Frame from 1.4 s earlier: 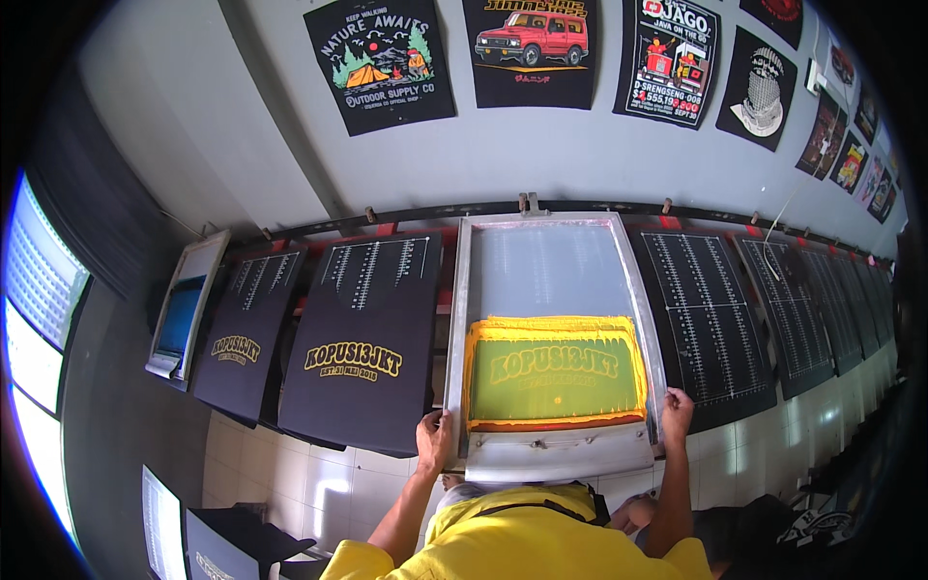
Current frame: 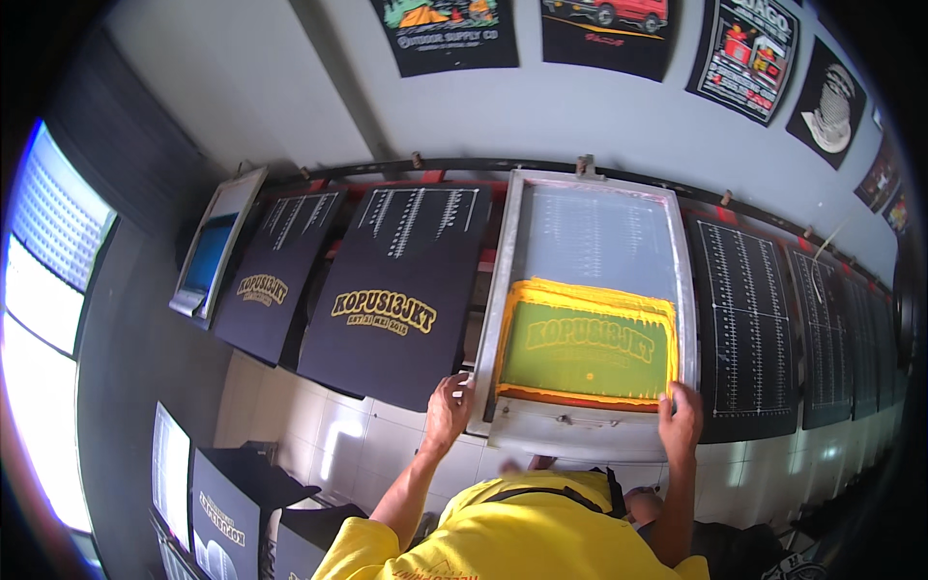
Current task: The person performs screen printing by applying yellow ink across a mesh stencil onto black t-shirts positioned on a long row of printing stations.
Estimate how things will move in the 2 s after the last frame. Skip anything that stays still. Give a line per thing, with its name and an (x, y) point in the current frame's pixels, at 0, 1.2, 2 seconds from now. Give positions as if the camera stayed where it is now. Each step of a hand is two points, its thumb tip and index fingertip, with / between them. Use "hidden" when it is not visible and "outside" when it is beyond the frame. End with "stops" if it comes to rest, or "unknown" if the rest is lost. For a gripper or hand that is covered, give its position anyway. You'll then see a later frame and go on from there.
squeegee with metal handle: (577, 431) (602, 306) (596, 398)
left hand: (472, 383)/(468, 380) (574, 452)/(570, 463) (573, 449)/(568, 466)
right hand: (658, 403)/(671, 384) (626, 319)/(630, 303) (622, 410)/(623, 397)

